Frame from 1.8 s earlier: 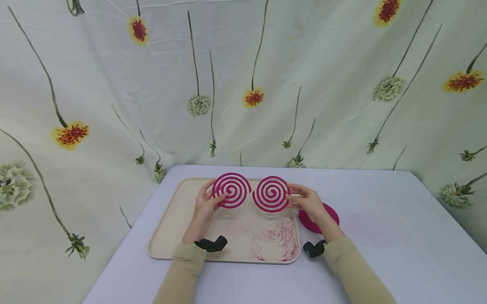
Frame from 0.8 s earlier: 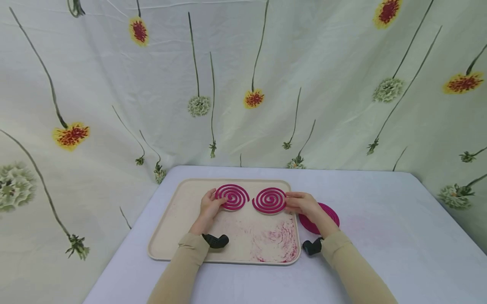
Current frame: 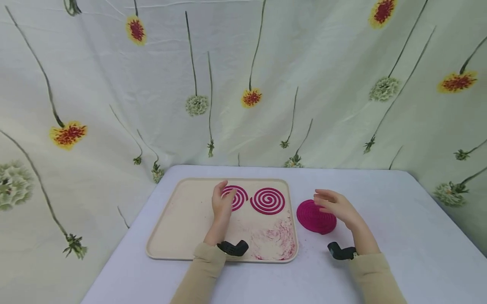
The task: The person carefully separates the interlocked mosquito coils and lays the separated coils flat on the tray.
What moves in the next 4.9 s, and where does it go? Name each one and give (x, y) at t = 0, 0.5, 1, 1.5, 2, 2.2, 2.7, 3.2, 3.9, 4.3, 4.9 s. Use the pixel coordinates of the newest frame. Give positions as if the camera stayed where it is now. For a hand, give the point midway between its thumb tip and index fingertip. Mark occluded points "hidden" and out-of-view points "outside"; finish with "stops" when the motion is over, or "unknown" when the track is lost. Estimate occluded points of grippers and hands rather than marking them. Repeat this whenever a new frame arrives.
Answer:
magenta spiral mosquito coil: (317, 216) (317, 216) (317, 216) (317, 216) (319, 218) (320, 219) (326, 216) (318, 207) (291, 198) (289, 199) (282, 196)
magenta spiral mosquito coil: (317, 216) (317, 216) (317, 216) (317, 216) (319, 218) (320, 219) (326, 216) (318, 207) (291, 198) (289, 199) (284, 196)
left hand: (221, 185) (264, 192) (293, 208) (301, 211) (302, 213) (302, 213) (302, 211) (294, 208) (263, 193) (262, 192) (269, 192)
right hand: (305, 195) (317, 196) (322, 199) (321, 202) (324, 208) (326, 208) (329, 203) (323, 194) (300, 185) (288, 195) (282, 191)

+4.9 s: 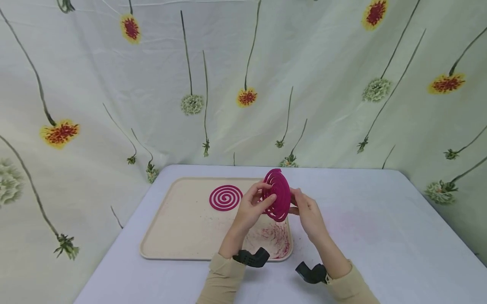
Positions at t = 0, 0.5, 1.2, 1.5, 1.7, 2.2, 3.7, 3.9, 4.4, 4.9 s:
magenta spiral mosquito coil: (276, 195) (278, 195) (279, 195) (278, 198) (277, 199) (279, 201) (273, 200) (268, 199) (270, 202) (263, 213)
magenta spiral mosquito coil: (279, 195) (280, 195) (280, 195) (279, 198) (280, 199) (282, 201) (291, 203) (295, 203) (298, 202) (295, 215)
left hand: (263, 191) (266, 192) (268, 195) (265, 195) (265, 194) (269, 196) (259, 189) (248, 184) (250, 196) (248, 204)
right hand: (277, 190) (273, 193) (273, 194) (272, 195) (271, 196) (273, 196) (282, 193) (286, 192) (290, 193) (289, 209)

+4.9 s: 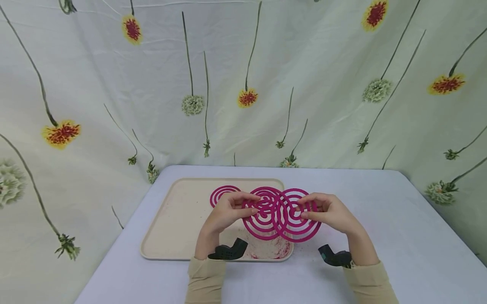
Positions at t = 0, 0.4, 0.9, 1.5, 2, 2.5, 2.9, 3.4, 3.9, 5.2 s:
magenta spiral mosquito coil: (264, 213) (266, 209) (266, 198) (267, 179) (264, 191) (269, 195) (266, 182) (270, 172) (270, 202) (263, 197)
magenta spiral mosquito coil: (296, 215) (297, 210) (297, 200) (298, 181) (296, 191) (294, 202) (300, 189) (302, 177) (301, 207) (295, 193)
left hand: (249, 204) (249, 200) (247, 189) (245, 178) (247, 187) (250, 188) (246, 180) (249, 178) (252, 196) (250, 187)
right hand: (290, 209) (290, 204) (291, 194) (294, 181) (295, 189) (296, 194) (302, 183) (304, 179) (297, 200) (291, 189)

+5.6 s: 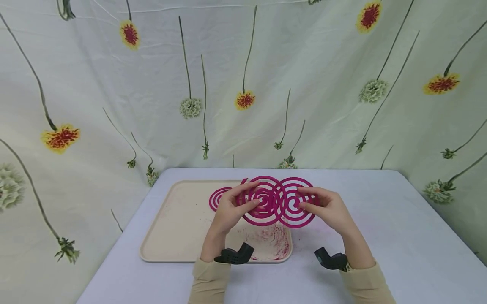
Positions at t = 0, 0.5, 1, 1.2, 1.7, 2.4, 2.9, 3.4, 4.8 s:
magenta spiral mosquito coil: (261, 201) (259, 185) (260, 183) (262, 193) (261, 213) (263, 184) (265, 199) (268, 211) (265, 208)
magenta spiral mosquito coil: (294, 203) (295, 188) (296, 186) (296, 193) (297, 209) (296, 188) (297, 195) (297, 204) (294, 207)
left hand: (248, 191) (244, 182) (243, 180) (244, 185) (249, 203) (242, 182) (251, 194) (253, 202) (253, 205)
right hand: (289, 197) (291, 186) (294, 188) (291, 191) (289, 206) (289, 193) (288, 193) (289, 201) (284, 203)

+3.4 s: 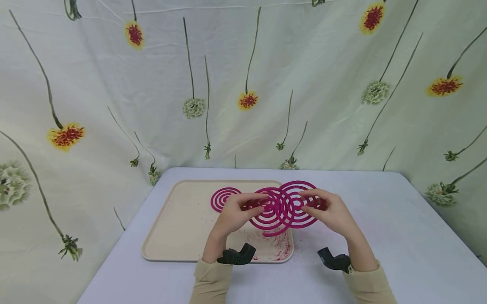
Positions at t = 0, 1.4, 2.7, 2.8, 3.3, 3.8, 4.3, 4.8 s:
magenta spiral mosquito coil: (269, 211) (266, 208) (265, 185) (266, 191) (265, 207) (265, 193) (264, 187) (263, 186)
magenta spiral mosquito coil: (298, 204) (296, 207) (293, 195) (294, 199) (297, 213) (296, 200) (295, 196) (295, 196)
left hand: (255, 202) (255, 205) (250, 186) (252, 188) (251, 201) (251, 192) (250, 188) (248, 188)
right hand: (291, 201) (286, 203) (292, 189) (292, 190) (289, 202) (294, 190) (295, 188) (297, 187)

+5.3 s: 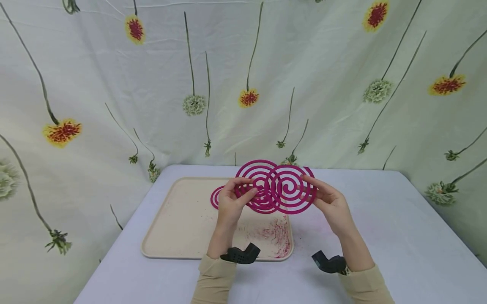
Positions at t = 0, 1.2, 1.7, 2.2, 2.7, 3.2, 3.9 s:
magenta spiral mosquito coil: (258, 183) (255, 188) (249, 190) (235, 209) (226, 217) (226, 224) (227, 232)
magenta spiral mosquito coil: (291, 188) (292, 181) (289, 185) (281, 197) (270, 211) (267, 224) (267, 232)
left hand: (243, 183) (241, 185) (232, 183) (220, 198) (211, 205) (213, 210) (214, 215)
right hand: (296, 185) (302, 186) (298, 188) (287, 197) (276, 208) (273, 217) (272, 225)

